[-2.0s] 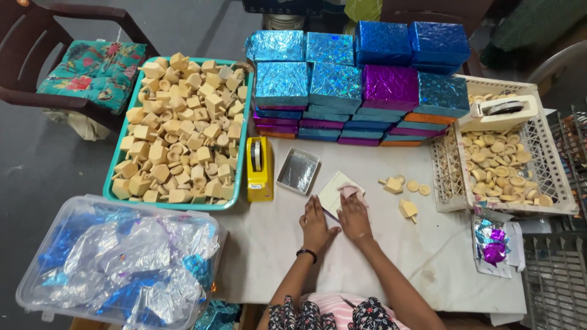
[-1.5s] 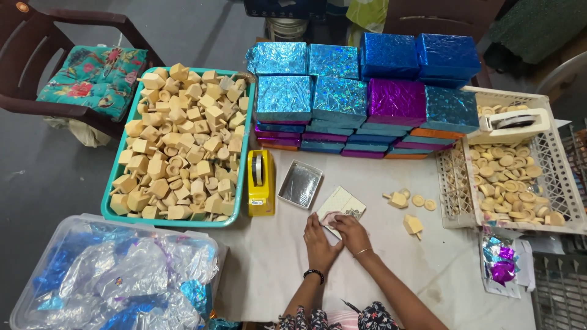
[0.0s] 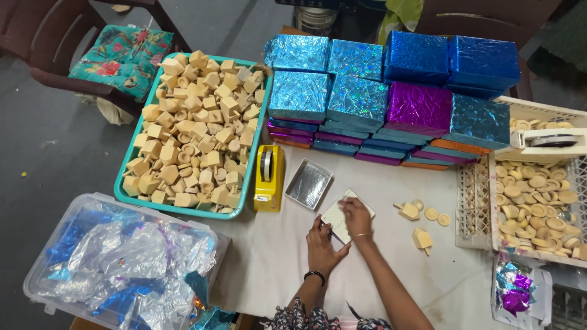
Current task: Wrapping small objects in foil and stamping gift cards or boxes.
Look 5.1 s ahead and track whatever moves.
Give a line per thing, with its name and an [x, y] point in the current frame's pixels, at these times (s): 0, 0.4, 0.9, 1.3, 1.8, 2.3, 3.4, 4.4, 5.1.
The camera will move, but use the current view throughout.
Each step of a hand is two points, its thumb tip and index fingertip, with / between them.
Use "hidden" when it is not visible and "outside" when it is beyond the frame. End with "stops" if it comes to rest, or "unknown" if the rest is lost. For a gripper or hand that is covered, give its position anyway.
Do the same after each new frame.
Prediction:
pink cloth: [347, 201] [341, 231] [359, 248] [357, 214] [337, 225] [357, 199] [350, 190] [359, 197] [364, 202]
right hand: [345, 208]/[340, 202] [343, 236]/[337, 230] [364, 231]/[362, 224] [356, 219]/[356, 212] [342, 238]/[334, 233] [355, 217]/[346, 205] [351, 206]/[339, 195] [362, 214]/[352, 202] [365, 219]/[357, 208]

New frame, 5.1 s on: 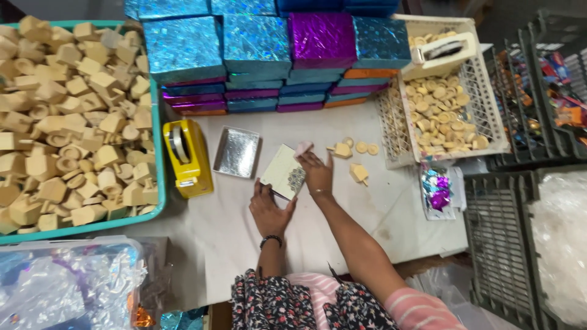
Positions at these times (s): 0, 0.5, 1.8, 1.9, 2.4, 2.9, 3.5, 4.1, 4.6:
cream patterned box lid: [283, 172] [280, 172] [292, 172] [291, 175] [286, 195] [293, 190] [287, 194] [295, 188] [327, 131]
silver-lined box base: [238, 152] [238, 152] [238, 152] [238, 152] [238, 152] [238, 152] [238, 152] [238, 152] [246, 165]
pink cloth: [304, 149] [307, 163] [307, 181] [315, 172] [307, 189] [282, 202] [300, 176] [291, 208] [323, 152]
left hand: [295, 198]/[267, 184] [295, 196]/[269, 176] [298, 194]/[268, 171] [292, 189]/[270, 170] [279, 215]/[251, 187] [294, 220]/[263, 190] [293, 220]/[261, 192] [290, 223]/[262, 191] [271, 192]/[261, 179]
right hand: [309, 165]/[298, 157] [308, 195]/[296, 176] [319, 188]/[304, 178] [323, 182]/[316, 175] [304, 192]/[307, 181] [287, 206]/[281, 202] [304, 182]/[300, 180] [301, 218]/[291, 213] [322, 155]/[322, 149]

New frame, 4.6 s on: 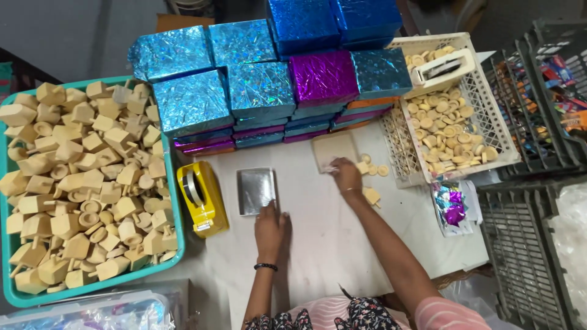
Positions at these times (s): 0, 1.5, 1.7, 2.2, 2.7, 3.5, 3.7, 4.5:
silver-lined box base: [257, 191] [307, 206] [306, 206] [295, 211] [299, 211] [299, 205] [301, 205] [296, 204]
pink cloth: [331, 169] [291, 204] [293, 209] [307, 191] [300, 201] [289, 217] [290, 199] [313, 193]
left hand: [283, 214]/[273, 202] [303, 232]/[281, 198] [304, 233]/[280, 197] [299, 234]/[275, 202] [301, 231]/[280, 203] [299, 229]/[281, 201] [300, 231]/[280, 201] [305, 223]/[277, 199]
right hand: [331, 172]/[330, 166] [293, 214]/[287, 209] [293, 218]/[294, 216] [305, 203]/[306, 199] [294, 218]/[299, 214] [295, 224]/[287, 223] [288, 214]/[284, 211] [315, 191]/[314, 190]

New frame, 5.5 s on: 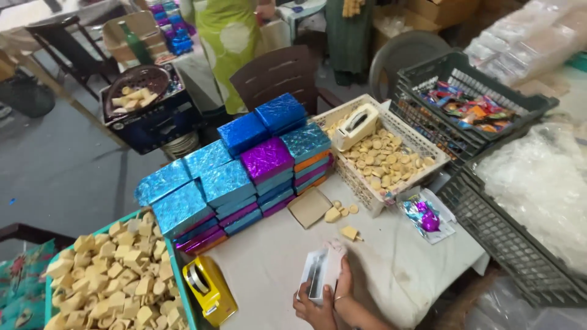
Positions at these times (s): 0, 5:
silver-lined box base: [320, 273] [268, 235]
pink cloth: [336, 249] [391, 235]
right hand: [344, 255]/[330, 255] [381, 172]/[376, 163]

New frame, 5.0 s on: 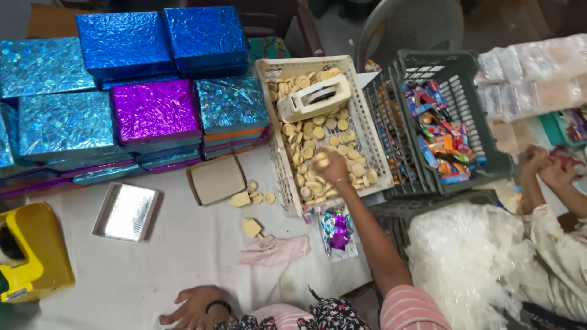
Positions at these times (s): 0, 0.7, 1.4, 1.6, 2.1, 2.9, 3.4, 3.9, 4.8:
handful of wooden discs: [321, 161] [238, 245] [211, 242] [227, 239] [222, 237] [238, 245] [231, 238] [247, 236] [221, 236]
round wooden disc: hidden hidden hidden hidden hidden [162, 278] [160, 278] [158, 278] [152, 287]
right hand: [311, 168]/[312, 153] [259, 229]/[246, 220] [232, 232]/[215, 233] [244, 223]/[231, 223] [221, 233]/[226, 237] [238, 228]/[233, 230] [233, 229]/[227, 224] [247, 225]/[241, 221] [228, 231]/[230, 226]

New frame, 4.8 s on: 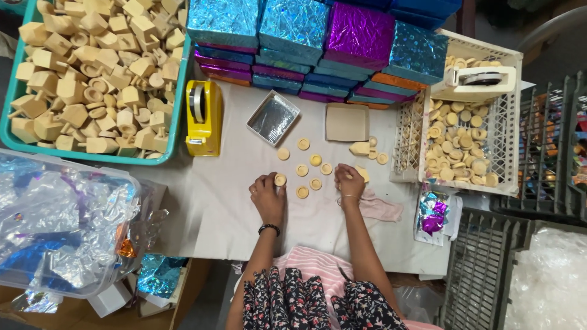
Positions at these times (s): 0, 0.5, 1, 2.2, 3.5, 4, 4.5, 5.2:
handful of wooden discs: [329, 169] [319, 163] [334, 175] [324, 185] [379, 190] hidden hidden hidden
left hand: [284, 188]/[276, 173] [299, 187]/[275, 169] [275, 169]/[275, 159] [290, 190]/[283, 176] [343, 207]/[342, 186] [318, 185]/[300, 160] [282, 232]/[272, 219] [297, 173]/[296, 161]
right hand: [336, 167]/[337, 164] [313, 167]/[323, 157] [330, 160]/[330, 155] [319, 181]/[320, 172] [393, 186]/[375, 174] [373, 181]/[369, 173] [317, 163]/[318, 147] [301, 202]/[306, 194]

